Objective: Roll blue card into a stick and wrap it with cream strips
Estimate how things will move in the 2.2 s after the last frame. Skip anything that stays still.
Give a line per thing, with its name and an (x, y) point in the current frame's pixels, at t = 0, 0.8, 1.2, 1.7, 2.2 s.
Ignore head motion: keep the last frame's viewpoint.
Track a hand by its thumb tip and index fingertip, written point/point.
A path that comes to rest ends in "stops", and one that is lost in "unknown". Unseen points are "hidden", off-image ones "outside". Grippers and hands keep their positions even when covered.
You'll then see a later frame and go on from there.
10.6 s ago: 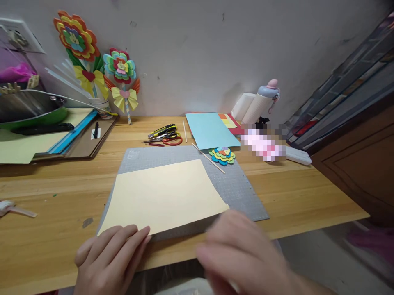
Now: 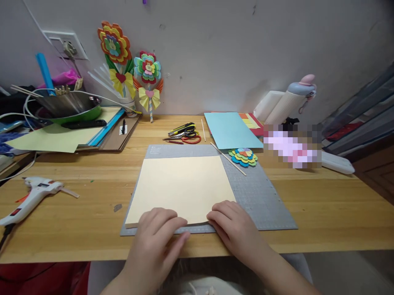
right hand: (213, 219)/(209, 223) (227, 209)/(235, 213) (222, 212)/(214, 209) (209, 244)/(202, 216) (241, 230)/(234, 212)

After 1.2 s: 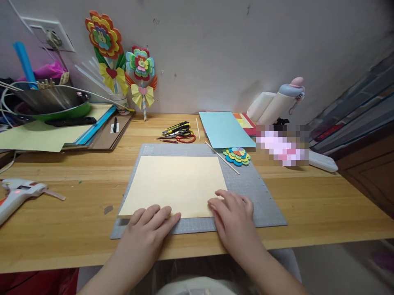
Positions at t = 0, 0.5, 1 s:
left hand: (164, 225)/(182, 218) (172, 234)/(181, 216) (208, 242)/(206, 217)
right hand: (216, 212)/(208, 209) (203, 244)/(196, 216) (235, 229)/(227, 212)

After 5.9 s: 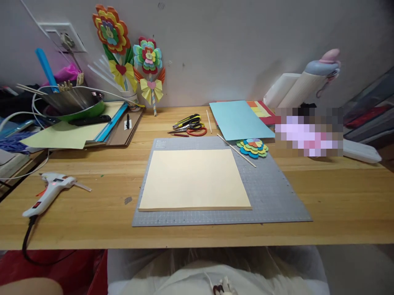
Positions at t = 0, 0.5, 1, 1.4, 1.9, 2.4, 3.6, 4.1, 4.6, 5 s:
yellow and black utility knife: (187, 120) (187, 120) (187, 120) (187, 120) (187, 120) (183, 120) (306, 232) (296, 237) (300, 242) (299, 241)

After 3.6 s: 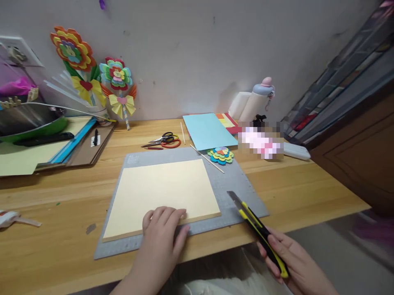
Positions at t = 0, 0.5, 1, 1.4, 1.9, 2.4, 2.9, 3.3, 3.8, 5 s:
cream card sheet: (163, 195) (164, 194) (162, 195) (162, 194) (162, 196) (164, 195) (177, 201) (174, 201) (177, 200) (189, 191)
yellow and black utility knife: (259, 231) (255, 237) (256, 242) (256, 241) (254, 249) (240, 264) (265, 257) (260, 257) (244, 272) (247, 260)
left hand: (180, 225)/(184, 218) (185, 219)/(183, 226) (184, 219)/(201, 219) (192, 220)/(213, 224) (196, 217)/(204, 217) (192, 220)/(191, 221) (205, 221)/(208, 224) (194, 222)/(204, 225) (194, 223)/(193, 228) (176, 233)/(179, 234)
right hand: (265, 233)/(256, 237) (263, 244)/(254, 229) (261, 247)/(249, 232) (264, 248)/(251, 233) (260, 254)/(247, 238) (245, 271)/(234, 249) (273, 262)/(260, 243) (271, 264)/(257, 246) (250, 275)/(238, 255) (261, 268)/(249, 247)

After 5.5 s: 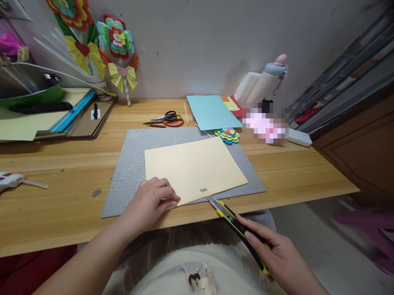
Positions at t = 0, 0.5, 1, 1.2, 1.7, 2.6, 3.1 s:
yellow and black utility knife: (237, 227) (219, 232) (227, 220) (229, 220) (222, 228) (212, 232) (201, 234)
left hand: (176, 201)/(177, 203) (176, 201)/(172, 201) (179, 196)/(172, 200) (171, 199)/(168, 201) (170, 199)/(166, 201) (162, 201)/(158, 203) (163, 202)/(159, 203)
right hand: (244, 233)/(234, 218) (227, 238)/(217, 224) (233, 225)/(224, 212) (237, 225)/(227, 212) (226, 231)/(217, 218) (218, 237)/(209, 223) (211, 241)/(202, 227)

